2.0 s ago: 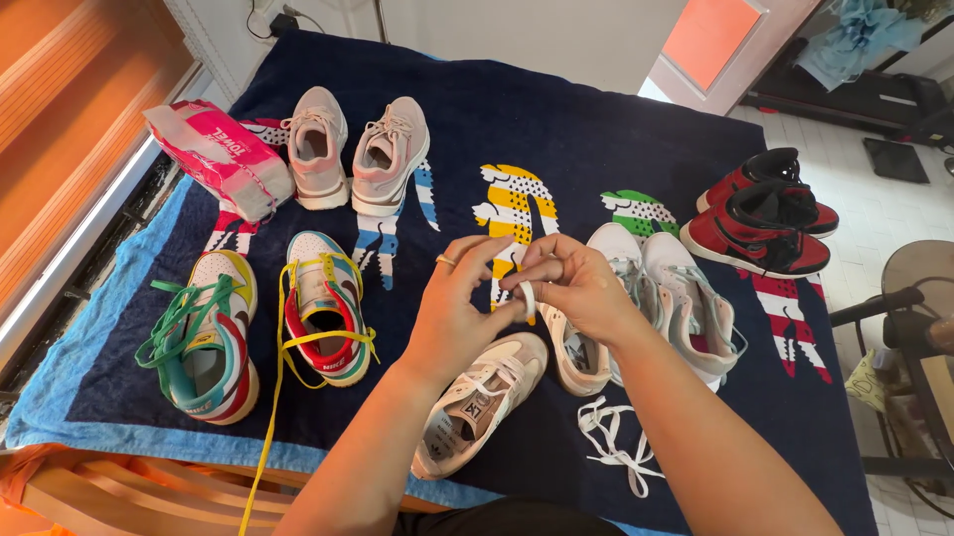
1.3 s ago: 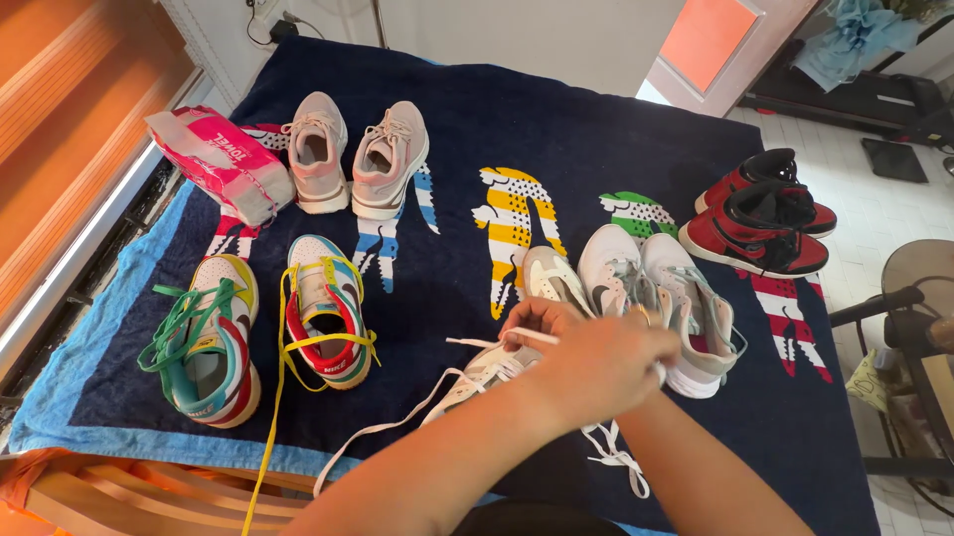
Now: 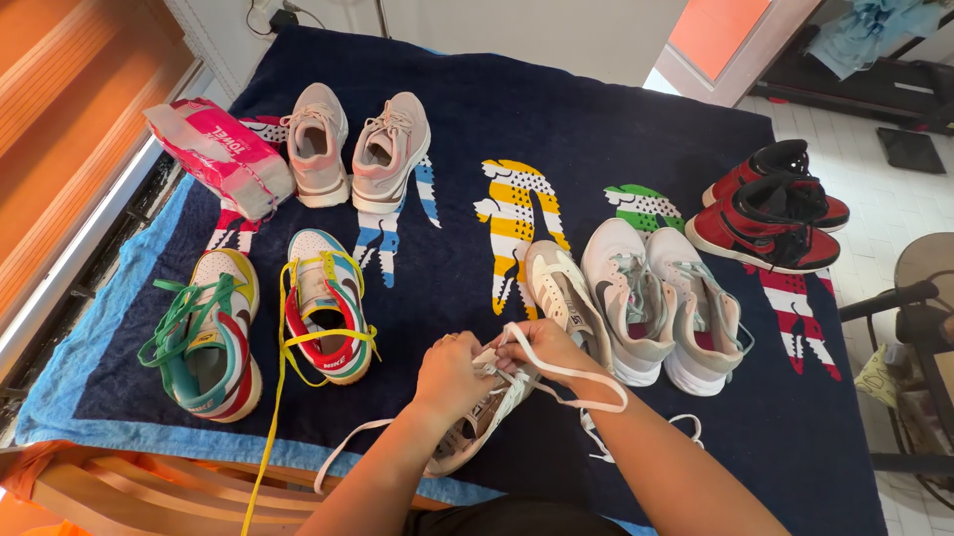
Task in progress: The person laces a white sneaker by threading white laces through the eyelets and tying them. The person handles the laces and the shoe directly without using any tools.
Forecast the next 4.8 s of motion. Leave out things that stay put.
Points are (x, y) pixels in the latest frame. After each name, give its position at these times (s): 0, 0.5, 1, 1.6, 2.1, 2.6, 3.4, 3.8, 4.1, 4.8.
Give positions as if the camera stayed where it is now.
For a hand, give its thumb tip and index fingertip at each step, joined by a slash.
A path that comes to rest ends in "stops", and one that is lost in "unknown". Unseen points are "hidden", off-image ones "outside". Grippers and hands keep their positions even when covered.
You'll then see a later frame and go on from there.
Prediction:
white and beige sneaker: (484, 412) (492, 412) (496, 411) (500, 406) (496, 413) (489, 409) (480, 416) (484, 415) (487, 415) (506, 374)
white shoelace: (537, 363) (522, 371) (510, 380) (515, 382) (519, 384) (506, 385) (455, 390) (461, 399) (487, 400) (495, 361)
left hand: (492, 377)/(477, 359) (486, 384)/(479, 376) (487, 382)/(486, 373) (479, 399)/(476, 387) (488, 389)/(489, 386) (470, 432)/(483, 420) (136, 473)/(153, 433) (416, 436)/(409, 431) (488, 377)/(477, 375) (493, 363)/(488, 366)
right hand: (503, 351)/(497, 350) (489, 355)/(483, 348) (492, 363)/(491, 357) (519, 364)/(496, 355) (531, 375)/(502, 358) (522, 367)/(503, 366) (504, 379)/(509, 373) (505, 386)/(510, 361) (496, 416)/(513, 390) (504, 366)/(521, 368)

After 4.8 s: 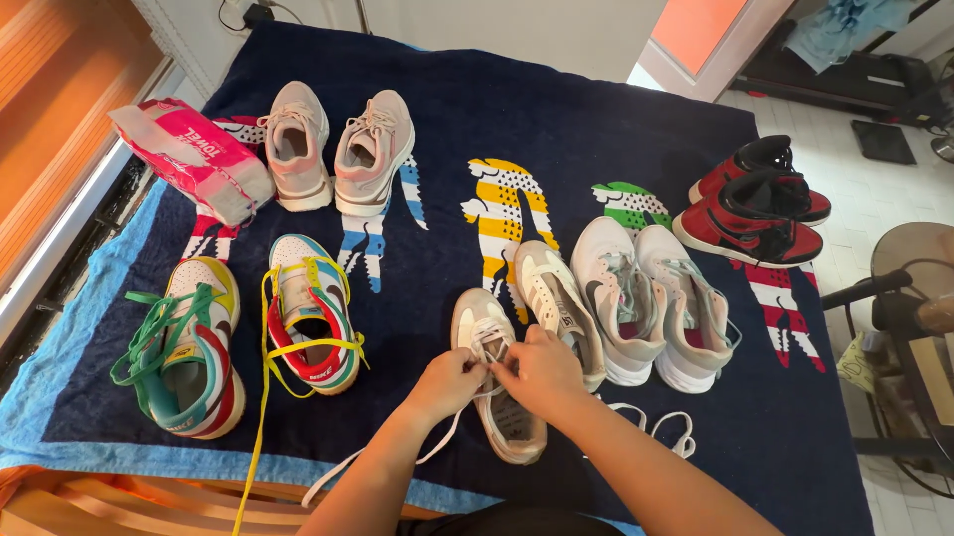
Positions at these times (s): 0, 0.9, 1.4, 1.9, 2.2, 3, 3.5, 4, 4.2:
white and beige sneaker: (498, 378) (495, 378) (493, 380) (492, 379) (492, 379) (496, 379) (496, 381) (441, 390) (433, 390)
white shoelace: (486, 365) (494, 382) (471, 404) (448, 399) (470, 346) (514, 306) (574, 315) (598, 363) (557, 395)
left hand: (484, 366)/(478, 370) (479, 368)/(471, 349) (482, 378)/(481, 366) (449, 362)/(456, 357) (291, 307)/(296, 307) (493, 344)/(495, 336) (503, 371)/(497, 343) (446, 370)/(446, 352) (424, 377)/(429, 364)
right hand: (495, 370)/(513, 371) (515, 404)/(515, 398) (506, 374)/(494, 358) (510, 405)/(513, 395) (567, 365)/(568, 360) (585, 263)/(566, 285) (858, 212)/(809, 280) (777, 258)/(778, 280) (642, 269)/(642, 319)

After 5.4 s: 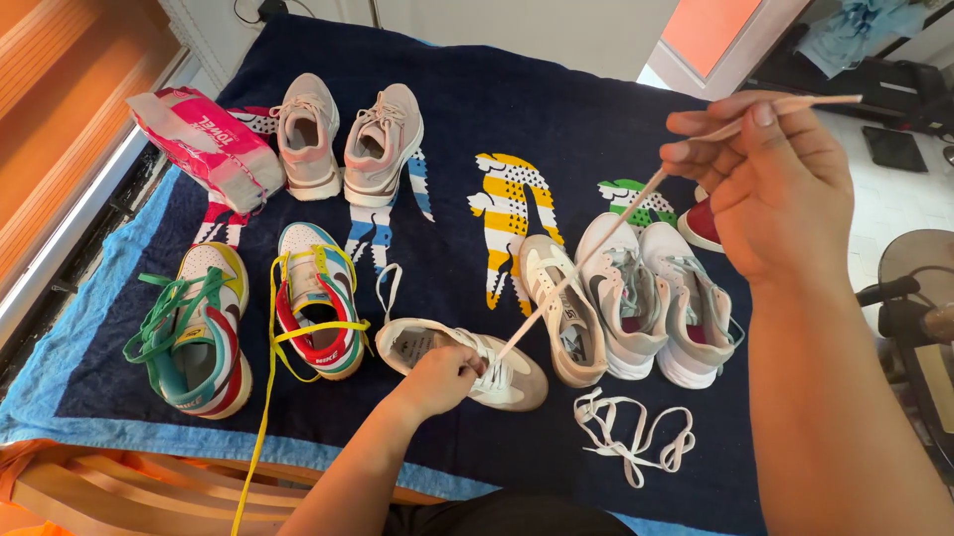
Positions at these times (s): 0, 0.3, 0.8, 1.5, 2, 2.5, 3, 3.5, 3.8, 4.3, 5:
white shoelace: (578, 268) (586, 267) (561, 352) (500, 355) (494, 367) (493, 371) (493, 368) (489, 364) (490, 358) (487, 357) (498, 373)
left hand: (475, 372)/(482, 372) (486, 385)/(482, 378) (481, 370)/(480, 365) (474, 368)/(442, 345) (481, 358)/(471, 348) (480, 360)/(478, 352) (480, 350)/(479, 345) (482, 351)/(481, 346) (483, 352)/(482, 347) (487, 361)/(481, 350) (484, 375)/(481, 351)
right hand: (763, 115)/(726, 120) (780, 105)/(736, 109) (626, 217)/(603, 228) (505, 347)/(501, 346) (504, 377)/(500, 396) (496, 384)/(493, 407) (496, 370)/(490, 388) (489, 374)/(479, 394) (490, 370)/(478, 391) (496, 369)/(512, 355) (493, 363)/(494, 356)

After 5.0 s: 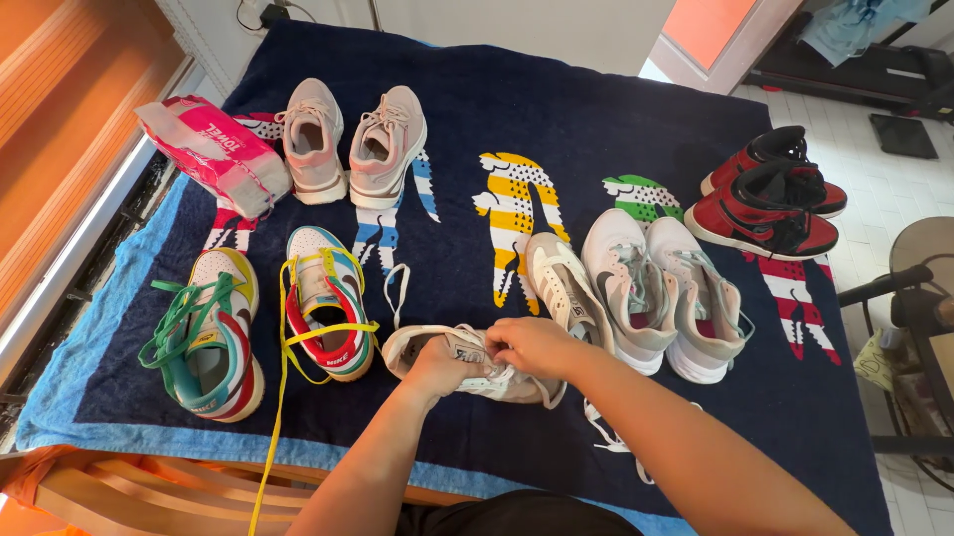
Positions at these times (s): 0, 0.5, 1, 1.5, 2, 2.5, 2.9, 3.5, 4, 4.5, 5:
white shoelace: (502, 372) (497, 316) (540, 236) (553, 215) (538, 300) (488, 361) (478, 340) (471, 336) (480, 342) (481, 347) (481, 350)
left hand: (489, 374)/(485, 350) (489, 373)/(488, 357) (486, 370)/(484, 358) (492, 380)/(482, 353) (485, 370)/(483, 354) (469, 363)/(473, 355) (474, 366)/(474, 355) (483, 365)/(469, 349) (467, 356)/(465, 358) (488, 373)/(464, 365) (482, 381)/(477, 376)
right hand: (498, 362)/(498, 355) (512, 255)/(516, 254) (645, 38)/(647, 37) (683, 2)/outside (579, 183)/(576, 177) (475, 343)/(496, 344) (482, 313)/(481, 318) (469, 349)/(479, 345) (498, 355)/(495, 343) (495, 347)/(493, 343) (493, 345)/(494, 340)

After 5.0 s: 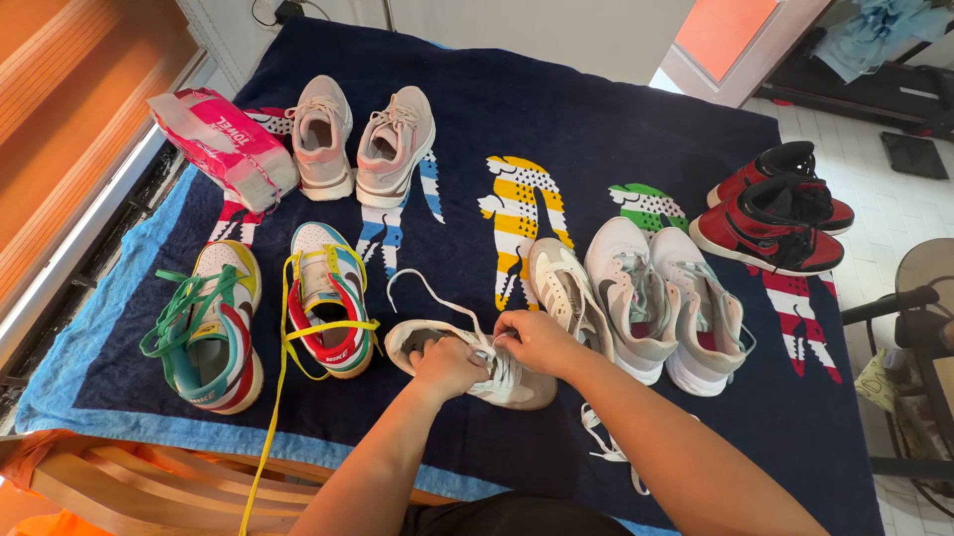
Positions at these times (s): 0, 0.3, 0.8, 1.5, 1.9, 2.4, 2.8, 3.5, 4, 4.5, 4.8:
left hand: (485, 378)/(480, 373) (488, 376)/(477, 374) (490, 375)/(484, 381) (495, 379)/(489, 381) (492, 381)/(486, 387) (483, 367)/(474, 361) (484, 368)/(470, 359) (488, 376)/(468, 366) (485, 371)/(482, 366) (483, 373)/(473, 370) (484, 362)/(463, 351)
right hand: (497, 343)/(498, 337) (500, 358)/(494, 349) (501, 368)/(495, 348) (504, 362)/(509, 351) (495, 368)/(512, 385) (505, 361)/(503, 361) (506, 358)/(498, 359) (500, 363)/(505, 361) (507, 359)/(504, 358) (494, 359)/(495, 347) (501, 355)/(501, 352)

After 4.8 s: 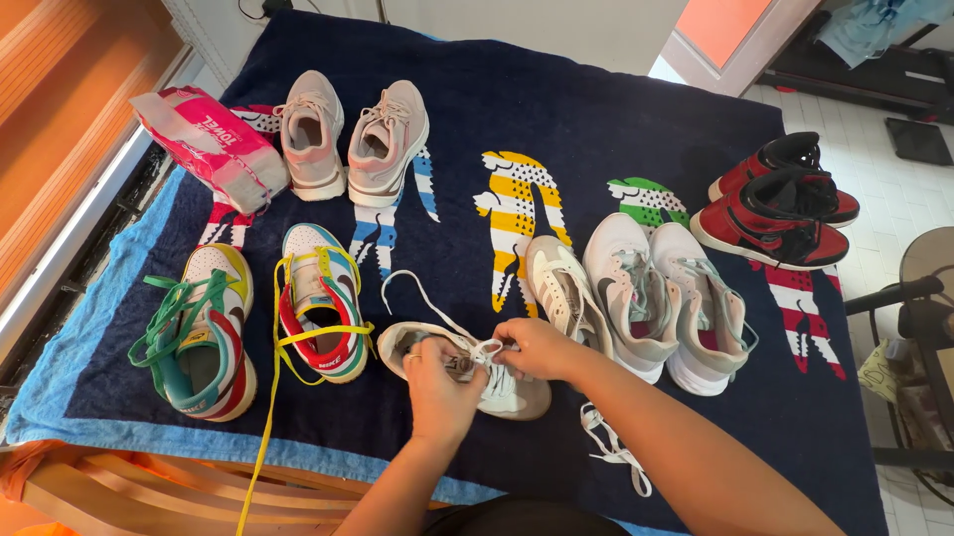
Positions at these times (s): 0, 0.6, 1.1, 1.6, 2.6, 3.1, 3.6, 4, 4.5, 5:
white shoelace: (483, 351) (477, 353) (464, 373) (471, 369) (557, 279) (546, 321) (534, 355) (520, 337) (511, 344) (491, 335)
left hand: (479, 368)/(458, 357) (454, 352)/(459, 348) (395, 399)/(421, 413) (355, 405)/(338, 404) (554, 295)/(556, 297) (634, 364)/(635, 350) (463, 354)/(462, 352) (469, 359)/(467, 354) (480, 361)/(474, 354) (463, 366)/(460, 365)
right hand: (497, 360)/(497, 357) (510, 344)/(512, 340) (524, 336)/(517, 340) (542, 332)/(545, 325) (587, 274)/(585, 266) (515, 323)/(501, 313) (508, 338)/(496, 339) (494, 342)/(490, 335) (488, 345)/(485, 332) (502, 300)/(496, 306)

